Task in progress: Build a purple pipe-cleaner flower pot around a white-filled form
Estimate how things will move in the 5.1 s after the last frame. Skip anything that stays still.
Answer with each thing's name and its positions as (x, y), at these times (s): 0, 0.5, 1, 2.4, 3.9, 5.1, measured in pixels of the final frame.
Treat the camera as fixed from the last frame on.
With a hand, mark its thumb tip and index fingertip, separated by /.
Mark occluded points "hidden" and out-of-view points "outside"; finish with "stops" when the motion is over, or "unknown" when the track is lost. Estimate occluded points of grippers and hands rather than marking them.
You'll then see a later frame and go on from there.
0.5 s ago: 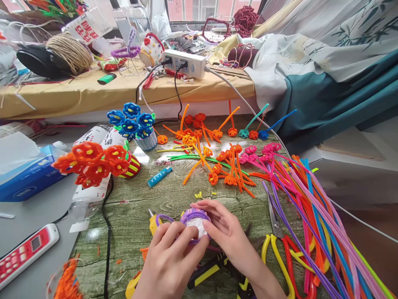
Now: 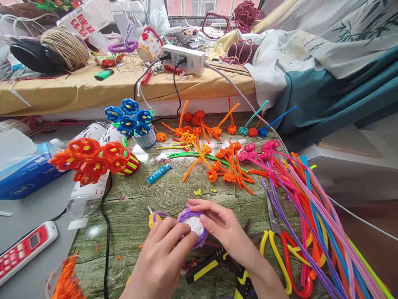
purple pipe-cleaner pot with white filling: (193, 228) (191, 230) (191, 229) (188, 233) (184, 234) (183, 238)
left hand: (185, 238)/(199, 243) (179, 248)/(192, 242) (174, 249)/(188, 249) unknown
right hand: (199, 218)/(191, 213) (197, 223)/(188, 209) (204, 218)/(194, 201) (195, 232)/(188, 207) (191, 231)/(184, 207) (193, 241)/(187, 213)

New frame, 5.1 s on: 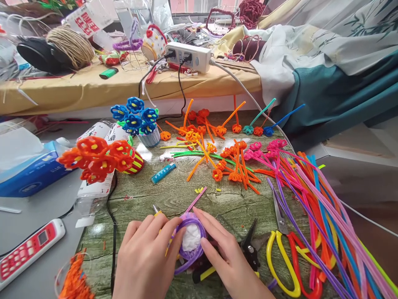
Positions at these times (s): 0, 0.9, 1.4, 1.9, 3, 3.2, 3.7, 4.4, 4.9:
purple pipe-cleaner pot with white filling: (190, 237) (190, 236) (189, 236) (191, 238) (189, 238) (188, 236) (187, 235) (184, 231) (183, 231)
left hand: (178, 227)/(180, 223) (179, 222)/(180, 211) (172, 228)/(176, 220) (180, 237)/(192, 227) (172, 267)/(182, 263) (173, 254)/(184, 257) (176, 248)/(184, 254) (173, 249)/(184, 251) (165, 249)/(166, 249)
right hand: (200, 240)/(193, 212) (199, 243)/(188, 216) (198, 241)/(189, 214) (198, 240)/(191, 212) (200, 239)/(191, 214) (198, 235)/(188, 213) (196, 233)/(186, 211) (193, 233)/(185, 207) (190, 237)/(183, 208)

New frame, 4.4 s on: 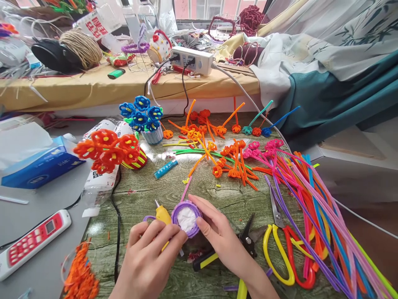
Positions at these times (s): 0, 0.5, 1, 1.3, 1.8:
left hand: (176, 234)/(186, 238) (169, 234)/(169, 235) (176, 222)/(177, 232) (179, 224)/(178, 233) (182, 226)/(182, 236)
right hand: (194, 221)/(186, 198) (192, 225)/(185, 199) (194, 224)/(188, 197) (190, 229)/(186, 196) (179, 240)/(193, 198)

